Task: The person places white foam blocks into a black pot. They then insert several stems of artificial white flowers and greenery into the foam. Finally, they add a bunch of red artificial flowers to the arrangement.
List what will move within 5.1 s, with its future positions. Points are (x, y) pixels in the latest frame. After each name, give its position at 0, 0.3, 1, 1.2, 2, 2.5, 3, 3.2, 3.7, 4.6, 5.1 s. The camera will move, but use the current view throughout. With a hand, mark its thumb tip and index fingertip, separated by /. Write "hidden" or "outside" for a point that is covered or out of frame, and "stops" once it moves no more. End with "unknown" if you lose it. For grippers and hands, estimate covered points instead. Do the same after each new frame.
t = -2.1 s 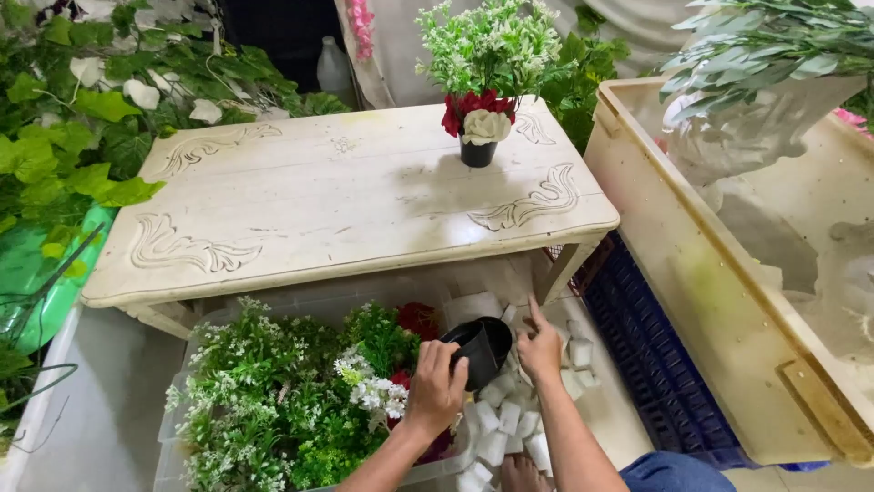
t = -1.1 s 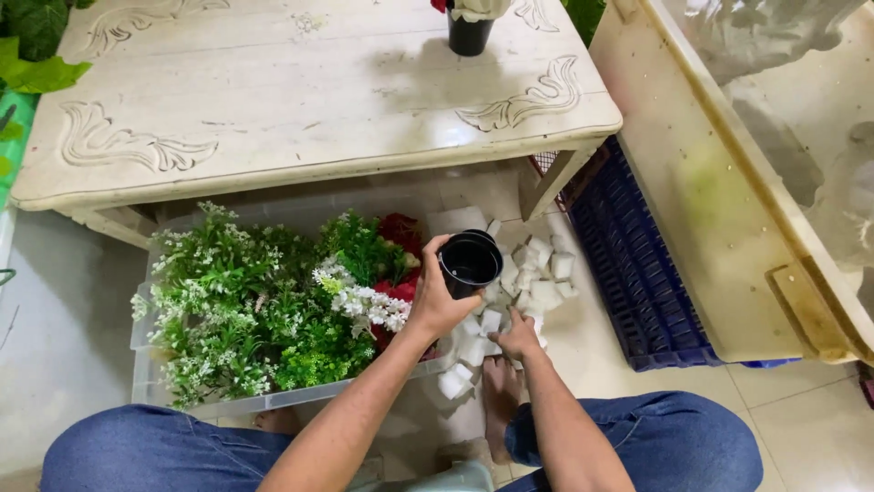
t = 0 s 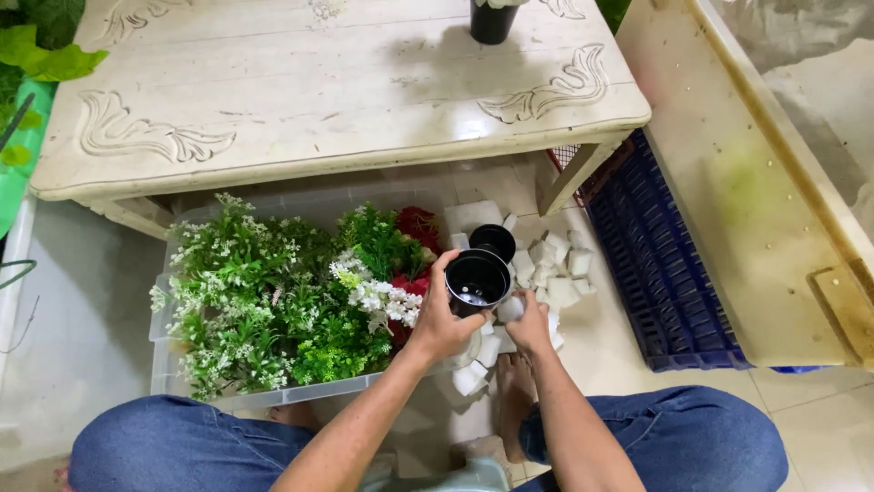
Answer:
black plastic pot: (477, 282) (474, 280) (469, 262) (467, 268) (456, 269) (459, 273) (459, 271) (457, 271) (460, 275) (461, 271) (459, 266)
white foam block: (509, 309) (520, 304) (470, 264) (457, 273) (448, 274) (450, 277) (449, 277) (448, 276) (450, 280) (451, 275) (453, 270)
white foam block: hidden hidden hidden hidden hidden hidden (511, 280) (496, 312) hidden hidden hidden
white foam block: hidden hidden hidden hidden hidden hidden hidden hidden hidden (538, 256) (485, 259)
left hand: (490, 312)/(459, 248) (502, 315)/(462, 245) (492, 291)/(455, 230) (481, 286)/(460, 239) (462, 264)/(447, 238) (465, 272)/(452, 245) (464, 270)/(449, 244) (466, 272)/(448, 243) (464, 272)/(450, 247) (468, 268)/(453, 242) (469, 267)/(453, 238)
right hand: (509, 322)/(515, 293) (513, 305)/(521, 288) (466, 284)/(485, 251) (463, 272)/(468, 268) (490, 316)/(486, 307) (480, 318)/(485, 310) (512, 290)/(518, 272) (501, 322)/(501, 304) (482, 320)/(488, 300) (528, 253)/(544, 244) (478, 268)/(481, 242)

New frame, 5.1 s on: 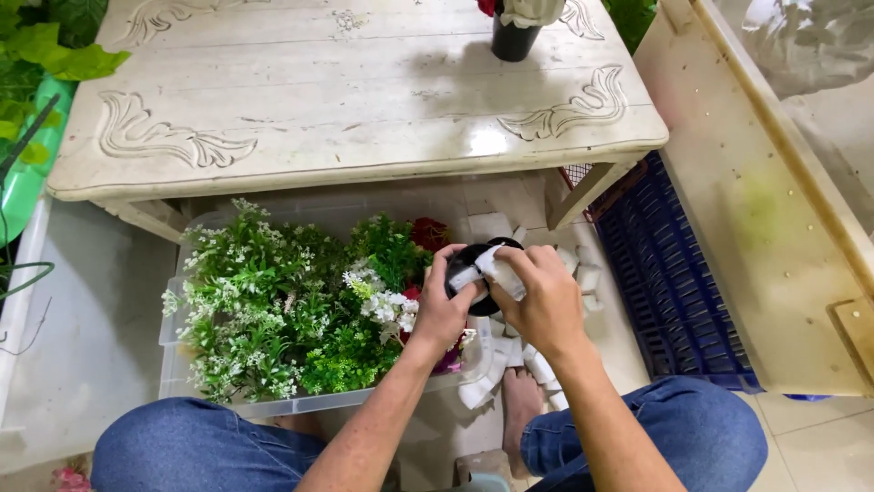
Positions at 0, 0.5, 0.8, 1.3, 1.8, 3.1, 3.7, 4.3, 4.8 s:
right hand: (493, 281)/(497, 255) (481, 284)/(480, 257) (486, 284)/(493, 253) (486, 287)/(514, 261) (493, 277)/(493, 265) (486, 284)/(497, 258) (544, 327)/(563, 315) (525, 333)/(539, 320) (492, 336)/(493, 329)

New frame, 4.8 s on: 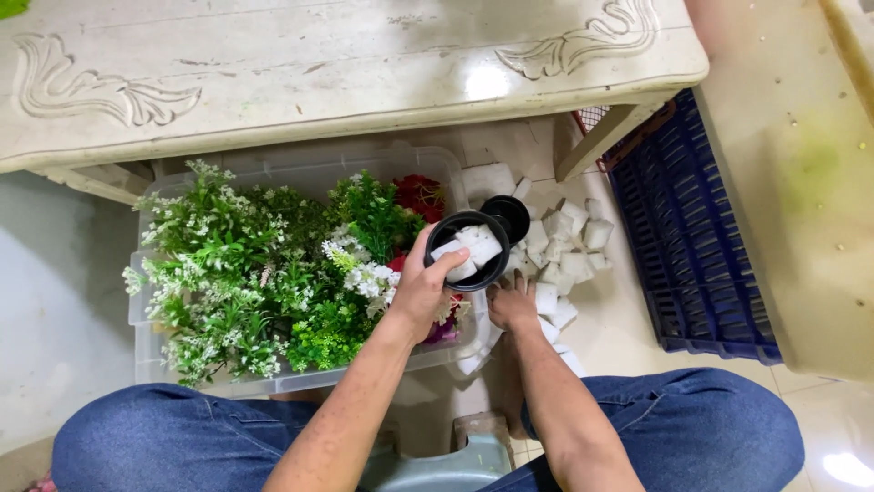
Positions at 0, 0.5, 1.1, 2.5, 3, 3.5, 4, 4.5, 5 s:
white foam block: (455, 260) (457, 260) (457, 260) (458, 267) (456, 272) (459, 269) (456, 252) (467, 266) (472, 273)
white foam block: (479, 245) (483, 245) (485, 243) (488, 253) (486, 259) (491, 259) (470, 222) (477, 234) (491, 248)
white foam block: hidden hidden hidden hidden (555, 274) (535, 193) (530, 232) (551, 257) hidden
left hand: (468, 247)/(455, 223) (474, 245)/(462, 221) (473, 245)/(462, 222) (476, 255)/(465, 222) (471, 241)/(469, 227) (480, 252)/(468, 220) (449, 220)/(436, 209) (463, 243)/(447, 218) (475, 251)/(453, 227)
right hand: (489, 302)/(490, 293) (503, 287)/(516, 272) (498, 299)/(509, 288) (549, 275)/(568, 252) (551, 279)/(560, 266) (531, 197)/(538, 171) (531, 220)/(537, 195) (559, 253)/(573, 252) (530, 285)/(537, 276)

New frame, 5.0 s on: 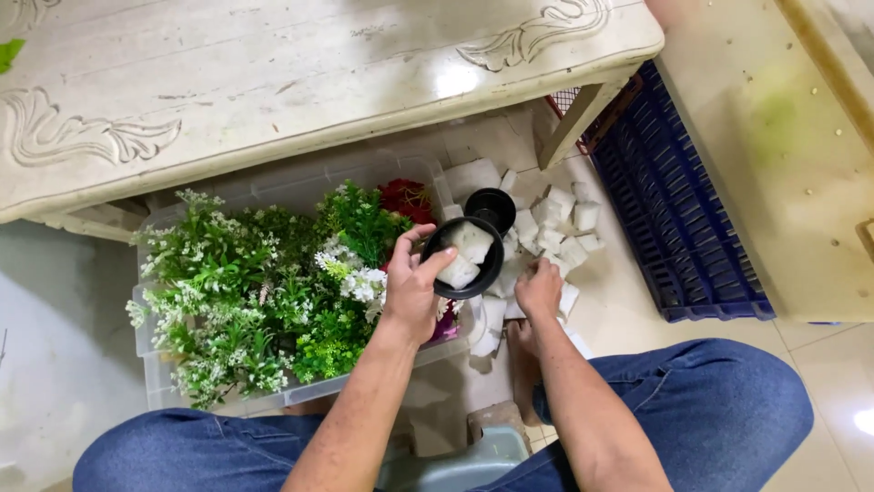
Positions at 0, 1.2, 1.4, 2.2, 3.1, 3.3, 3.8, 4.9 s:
black plastic pot: (462, 257) (457, 259) (458, 259) (466, 258) (463, 268) (463, 267) (459, 265) (431, 217)
white foam block: (456, 271) (447, 269) (446, 271) (447, 260) (447, 271) (446, 269) (442, 270) (416, 230)
white foam block: (471, 243) (470, 249) (472, 251) (480, 254) (477, 266) (475, 267) (470, 265) (449, 219)
white foam block: hidden (551, 240) (531, 206) (513, 209) (449, 245) (443, 247) (437, 243) (423, 190)
left hand: (455, 249)/(433, 227) (453, 244)/(442, 225) (454, 245)/(441, 223) (476, 266)/(450, 214) (487, 284)/(459, 224) (485, 281)/(459, 226) (480, 281)/(462, 226) (415, 197)/(424, 182)
right hand: (525, 275)/(531, 266) (543, 236)/(554, 235) (539, 203)/(563, 186) (536, 211)/(503, 181) (472, 237)/(456, 229) (461, 239)/(450, 235) (457, 238)/(447, 236) (446, 262)/(438, 221)

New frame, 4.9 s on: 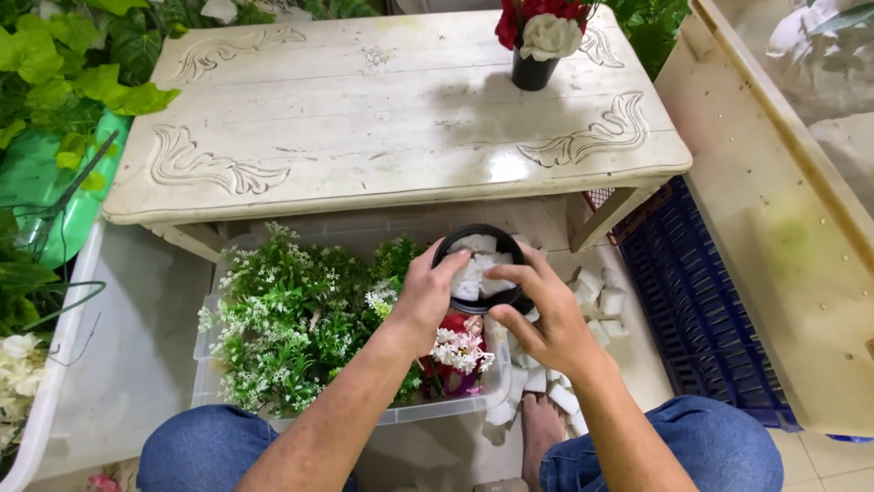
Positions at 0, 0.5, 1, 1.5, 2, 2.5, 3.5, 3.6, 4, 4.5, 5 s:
black plastic pot: (481, 269) (478, 264) (479, 266) (471, 269) (473, 280) (476, 284) (464, 283) (464, 282) (458, 282) (462, 279) (460, 273)
white foam block: (466, 279) (459, 268) (461, 271) (452, 272) (458, 285) (470, 295) (470, 296) (471, 295) (464, 295) (464, 293) (459, 289)
white foam block: (496, 273) (494, 267) (494, 268) (483, 268) (484, 271) (484, 273) (457, 267) (456, 265) (451, 265) (453, 262) (450, 256)
white foam block: (477, 246) (472, 241) (471, 246) (459, 251) (455, 270) (454, 279) (438, 284) (438, 284) (434, 286) (437, 284) (430, 276)
white foam block: hidden hidden hidden hidden hidden hidden (535, 267) (537, 253) (482, 267) (476, 261) (474, 259)
left hand: (468, 251)/(475, 239) (485, 285)/(473, 243) (487, 275)/(468, 237) (479, 275)/(457, 253) (489, 286)/(464, 262) (490, 291)/(461, 267) (470, 272)/(447, 255) (470, 272)/(445, 255) (464, 272)/(439, 254) (463, 272)/(436, 250) (468, 261)/(442, 240)
right hand: (492, 310)/(489, 273) (499, 298)/(492, 295) (481, 294)/(467, 300) (509, 284)/(480, 292) (550, 331)/(548, 324) (525, 351)/(530, 331) (540, 278)/(541, 249) (542, 263)/(556, 225) (480, 272)/(485, 255) (480, 264)/(481, 273) (471, 281)/(466, 256)

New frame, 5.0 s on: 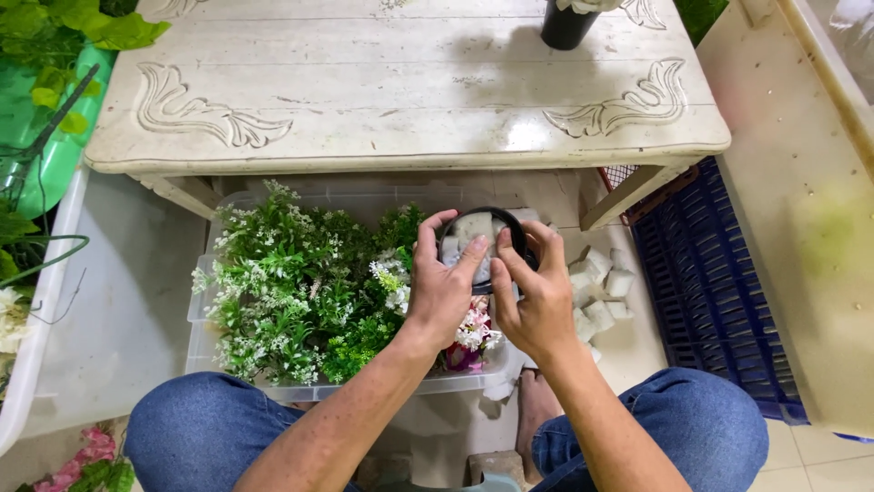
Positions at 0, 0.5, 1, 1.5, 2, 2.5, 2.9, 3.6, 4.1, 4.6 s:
black plastic pot: (483, 249) (476, 250) (484, 256) (484, 266) (487, 265) (487, 261) (488, 259) (480, 235) (461, 243) (446, 241)
white foam block: (481, 267) (480, 267) (485, 273) (486, 280) (488, 279) (486, 278) (487, 275) (476, 252) (458, 260) (443, 257)
white foam block: (474, 230) (473, 230) (482, 234) (483, 245) (485, 244) (484, 243) (487, 240) (484, 216) (466, 227) (450, 224)
white foam block: (451, 250) (446, 247) (454, 249) (454, 258) (456, 258) (457, 271) (458, 251) (450, 225) (435, 235) (418, 233)
white foam block: (501, 235) (502, 242) (510, 249) (509, 261) (511, 258) (511, 251) (513, 252) (509, 234) (486, 248) (471, 238)
left hand: (492, 237)/(464, 212) (488, 235)/(466, 214) (493, 239)/(475, 224) (497, 254)/(480, 236) (502, 253)/(481, 234) (468, 240)/(475, 229) (480, 253)/(475, 229) (457, 246)/(453, 201) (464, 237)/(444, 208) (456, 243)/(438, 207)
right hand: (497, 259)/(492, 231) (513, 257)/(502, 230) (508, 257)/(500, 212) (512, 252)/(501, 241) (508, 254)/(501, 241) (511, 268)/(499, 232) (513, 273)/(503, 233) (508, 243)/(506, 215) (492, 237)/(488, 228) (464, 250)/(467, 216)

